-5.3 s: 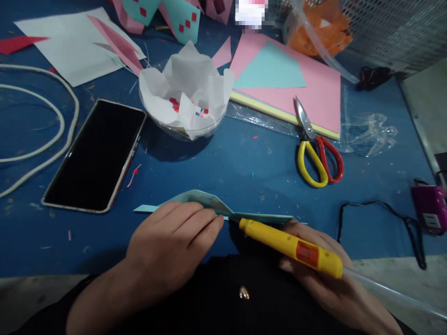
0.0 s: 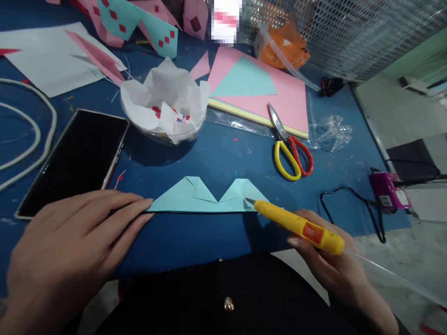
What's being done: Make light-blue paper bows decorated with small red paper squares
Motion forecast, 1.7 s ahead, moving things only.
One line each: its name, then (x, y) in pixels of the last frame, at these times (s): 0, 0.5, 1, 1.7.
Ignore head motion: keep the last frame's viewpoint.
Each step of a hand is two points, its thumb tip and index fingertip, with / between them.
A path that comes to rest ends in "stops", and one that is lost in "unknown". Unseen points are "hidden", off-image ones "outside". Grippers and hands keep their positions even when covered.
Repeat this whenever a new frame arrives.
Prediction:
yellow hot glue gun: (298, 225) (293, 223) (252, 252) (198, 245)
folded light-blue paper bow: (209, 200) (209, 200) (209, 202) (197, 189)
right hand: (286, 235)/(284, 229) (283, 232)/(287, 228) (234, 264)/(247, 262) (182, 255)/(200, 252)

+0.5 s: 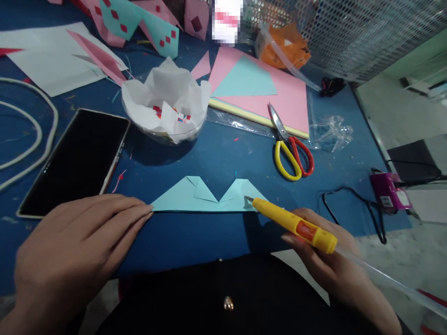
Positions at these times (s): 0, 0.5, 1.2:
yellow hot glue gun: (293, 223) (252, 252) (198, 244)
folded light-blue paper bow: (209, 200) (209, 202) (197, 189)
left hand: (139, 215)/(148, 208) (135, 227)/(149, 217) (129, 233)/(147, 223)
right hand: (283, 231)/(287, 228) (234, 264)/(247, 261) (182, 255)/(200, 251)

